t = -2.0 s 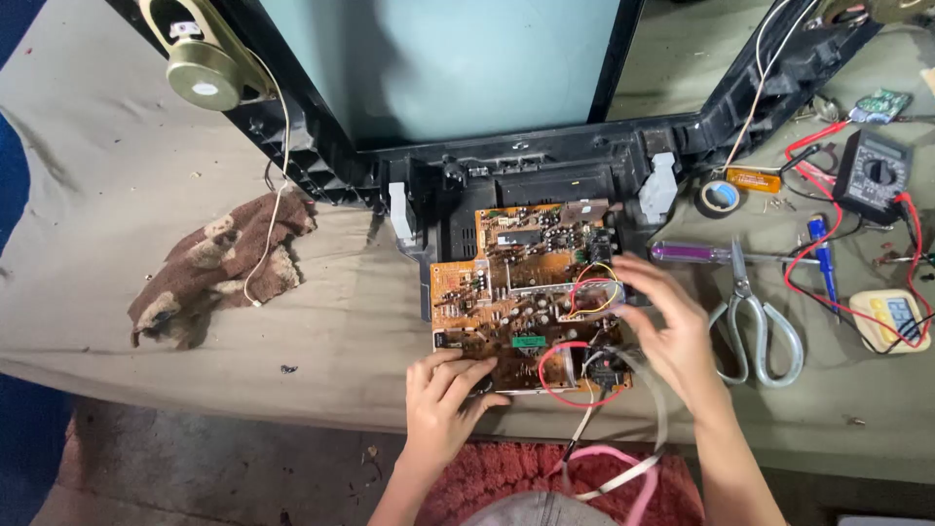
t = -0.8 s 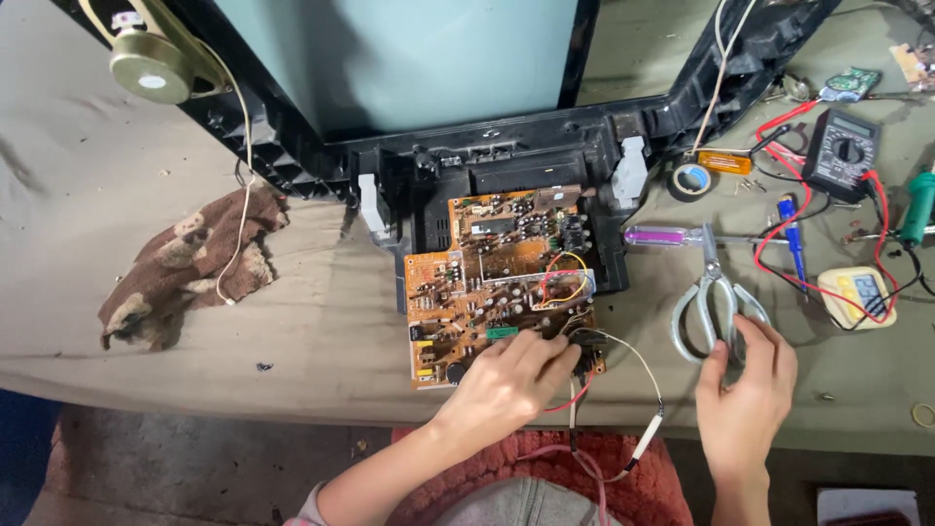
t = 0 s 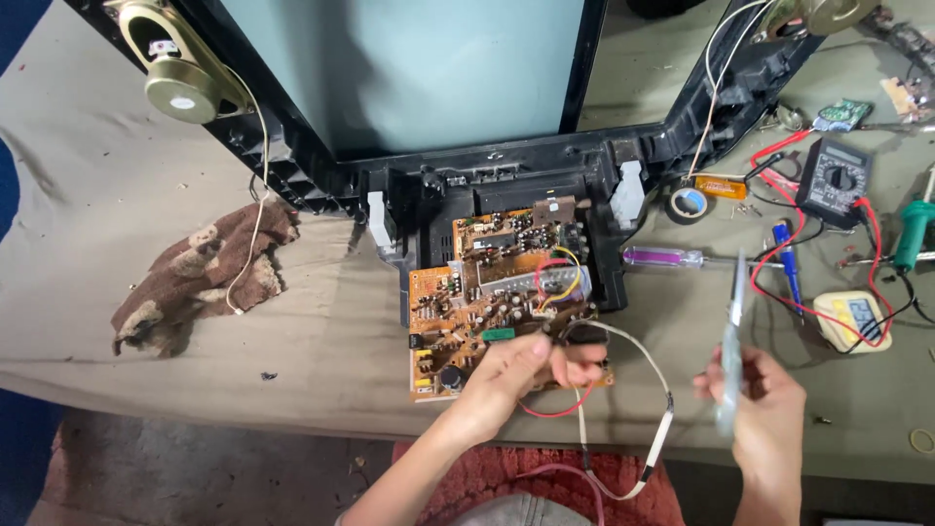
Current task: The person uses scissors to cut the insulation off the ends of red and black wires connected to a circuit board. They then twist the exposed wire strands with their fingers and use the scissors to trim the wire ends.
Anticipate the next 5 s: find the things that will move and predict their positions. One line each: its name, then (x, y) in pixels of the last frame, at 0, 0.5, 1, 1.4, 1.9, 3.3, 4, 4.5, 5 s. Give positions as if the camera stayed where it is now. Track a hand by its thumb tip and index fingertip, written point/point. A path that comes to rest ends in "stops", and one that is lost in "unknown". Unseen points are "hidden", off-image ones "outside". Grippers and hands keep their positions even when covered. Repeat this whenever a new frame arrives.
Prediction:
grey-handled metal scissors: (732, 342) (640, 438) (576, 439) (566, 430) (571, 428) (572, 407) (577, 404) (580, 405) (586, 411)
orange circuit board: (504, 297) (486, 287) stops
thin red wire: (544, 415) (568, 395) (559, 374) (552, 384) (555, 389) (578, 376) (549, 379) (543, 384) (540, 385)
left hand: (540, 342)/(563, 383) (552, 356)/(555, 387) (527, 345)/(546, 325) (544, 374)/(553, 348) (548, 382)/(557, 359) (549, 381)/(557, 359) (521, 354)/(535, 355) (501, 342)/(517, 348) (493, 337)/(504, 348)
right hand: (710, 374)/(717, 355) (647, 463)/(604, 448) (617, 458)/(545, 429) (602, 446)/(536, 435) (610, 441)/(539, 445) (621, 425)/(549, 448) (622, 426)/(548, 443) (614, 428)/(552, 445) (563, 431)/(579, 441)

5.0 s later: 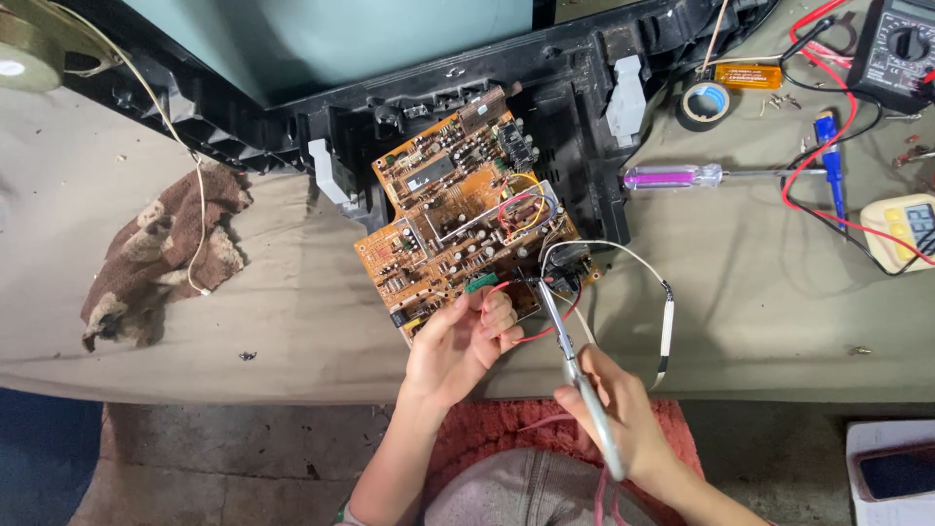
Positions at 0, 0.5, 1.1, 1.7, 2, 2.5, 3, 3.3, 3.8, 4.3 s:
grey-handled metal scissors: (577, 377) (608, 343) (607, 344) (594, 355) (588, 352) (591, 356) (598, 363) (595, 368) (602, 377) (594, 377)
thin red wire: (532, 339) (523, 338) (492, 356) (486, 359) (484, 361) stops
left hand: (462, 298)/(479, 307) (471, 304)/(489, 305) (474, 321)/(487, 302) (473, 317)/(472, 330) (471, 318)/(467, 331) (472, 318)/(469, 331) (472, 321)/(473, 330) (473, 320)/(472, 332) (475, 333)/(479, 335) (474, 332)/(478, 340)
right hand: (556, 392)/(578, 398) (587, 346)/(639, 344) (582, 377)/(632, 320) (569, 383)/(617, 329) (562, 375)/(617, 337) (570, 376)/(619, 354) (573, 404)/(622, 345) (573, 390)/(620, 357) (579, 433)/(623, 352) (567, 399)/(626, 370)

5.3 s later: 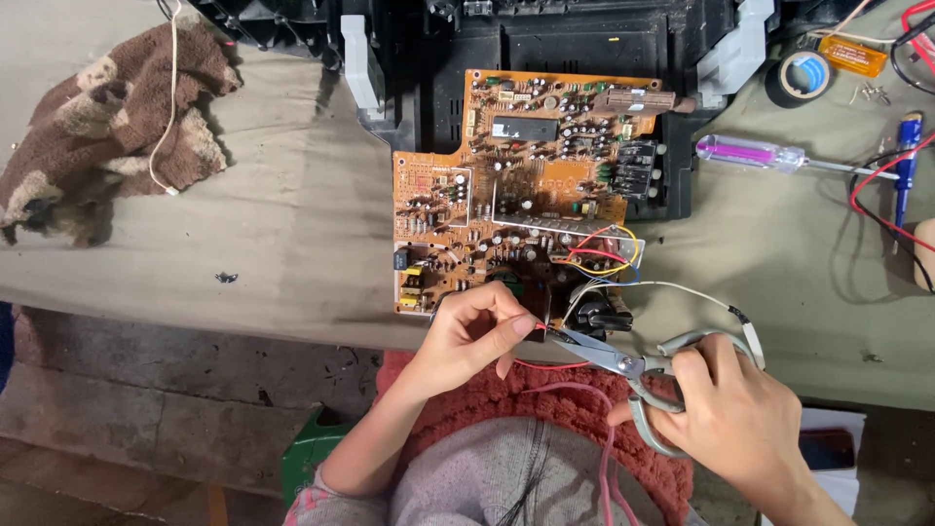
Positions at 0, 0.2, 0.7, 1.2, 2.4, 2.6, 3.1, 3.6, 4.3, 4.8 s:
right hand: (625, 396)/(689, 365) (612, 400)/(694, 373) (617, 379)/(698, 378) (615, 429)/(674, 356) (633, 422)/(706, 363) (644, 424)/(705, 371) (730, 355)/(729, 363) (656, 415)/(720, 364) (685, 372)/(721, 355) (653, 407)/(716, 353)

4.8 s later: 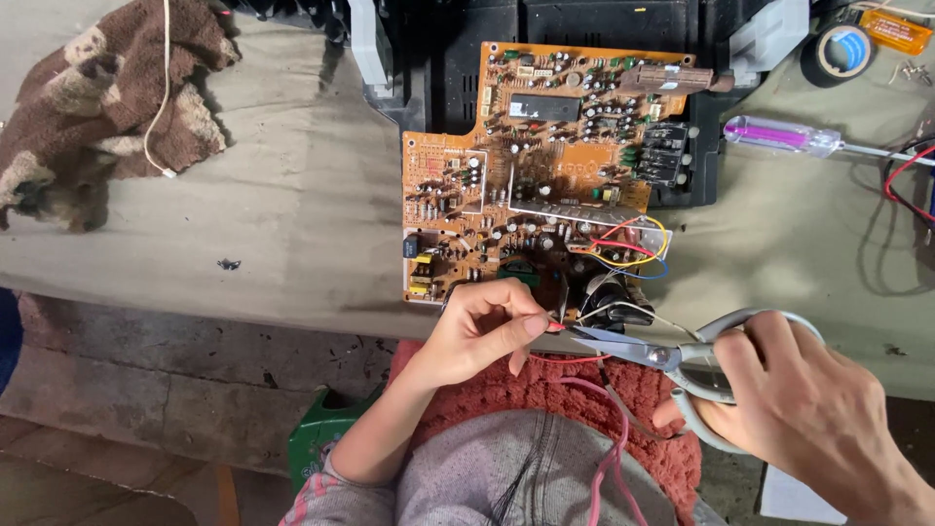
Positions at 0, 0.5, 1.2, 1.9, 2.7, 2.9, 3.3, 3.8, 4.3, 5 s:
right hand: (670, 401)/(740, 347) (660, 403)/(730, 357) (697, 364)/(739, 351) (703, 384)/(736, 355) (656, 405)/(733, 350) (650, 402)/(733, 356) (694, 395)/(723, 355) (700, 357)/(729, 349) (684, 371)/(738, 354) (770, 318)/(774, 361)

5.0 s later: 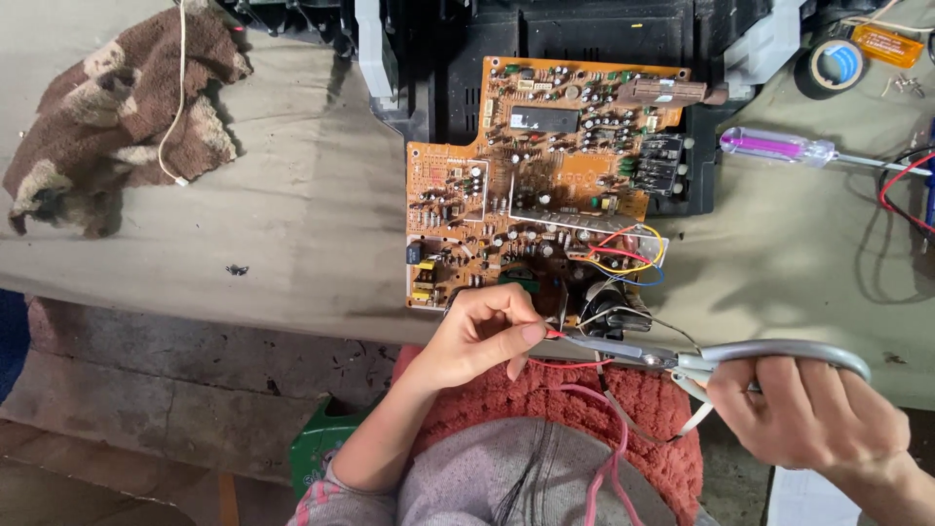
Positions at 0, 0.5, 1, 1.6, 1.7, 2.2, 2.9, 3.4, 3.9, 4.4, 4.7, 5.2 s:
grey-handled metal scissors: (676, 364) (821, 258) (779, 231) stops
thin red wire: (548, 365) (555, 366) (560, 366) (565, 361) (565, 363) (566, 368) (565, 357) stops
left hand: (537, 335)/(528, 342) (538, 339)/(532, 343) (542, 337)/(539, 338) (550, 375)/(554, 363) (550, 379)/(554, 364) (553, 384)/(550, 372) (552, 368)/(548, 360) (544, 362)/(540, 356) stops
right hand: (765, 325)/(770, 367) (775, 277)/(855, 302) (803, 264)/(845, 244) (595, 385)/(586, 361) (591, 382)/(580, 365) (587, 382)/(584, 379) (575, 378)/(574, 370) (597, 367)/(595, 349) (576, 367)/(573, 352) (572, 369)/(569, 354) (575, 367)/(572, 352) (576, 367)/(577, 350)

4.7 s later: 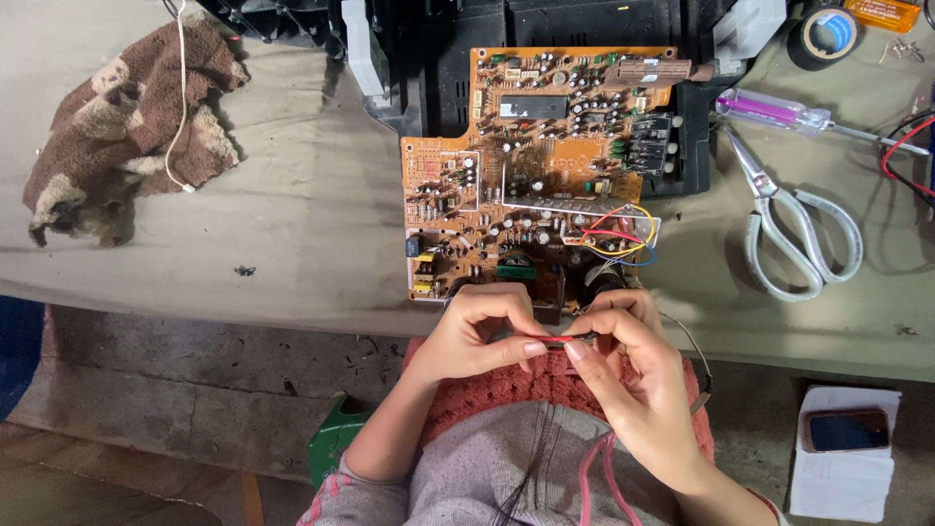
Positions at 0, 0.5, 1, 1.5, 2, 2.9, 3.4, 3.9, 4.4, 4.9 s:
left hand: (540, 349)/(537, 344) (542, 346)/(541, 339) (539, 345)/(538, 341) (535, 344)/(535, 340) (536, 347)/(535, 343) (540, 342)/(533, 342) (534, 346)/(531, 346) (533, 349)/(526, 350) (533, 348)/(519, 352) (532, 355)/(522, 357)
right hand: (570, 350)/(567, 336) (572, 350)/(572, 333) (584, 327)/(584, 313) (569, 346)/(573, 332) (571, 349)/(576, 335) (587, 323)/(586, 313) (583, 375)/(559, 332) (584, 340)/(573, 344) (582, 322)/(576, 327) (608, 322)/(579, 322)

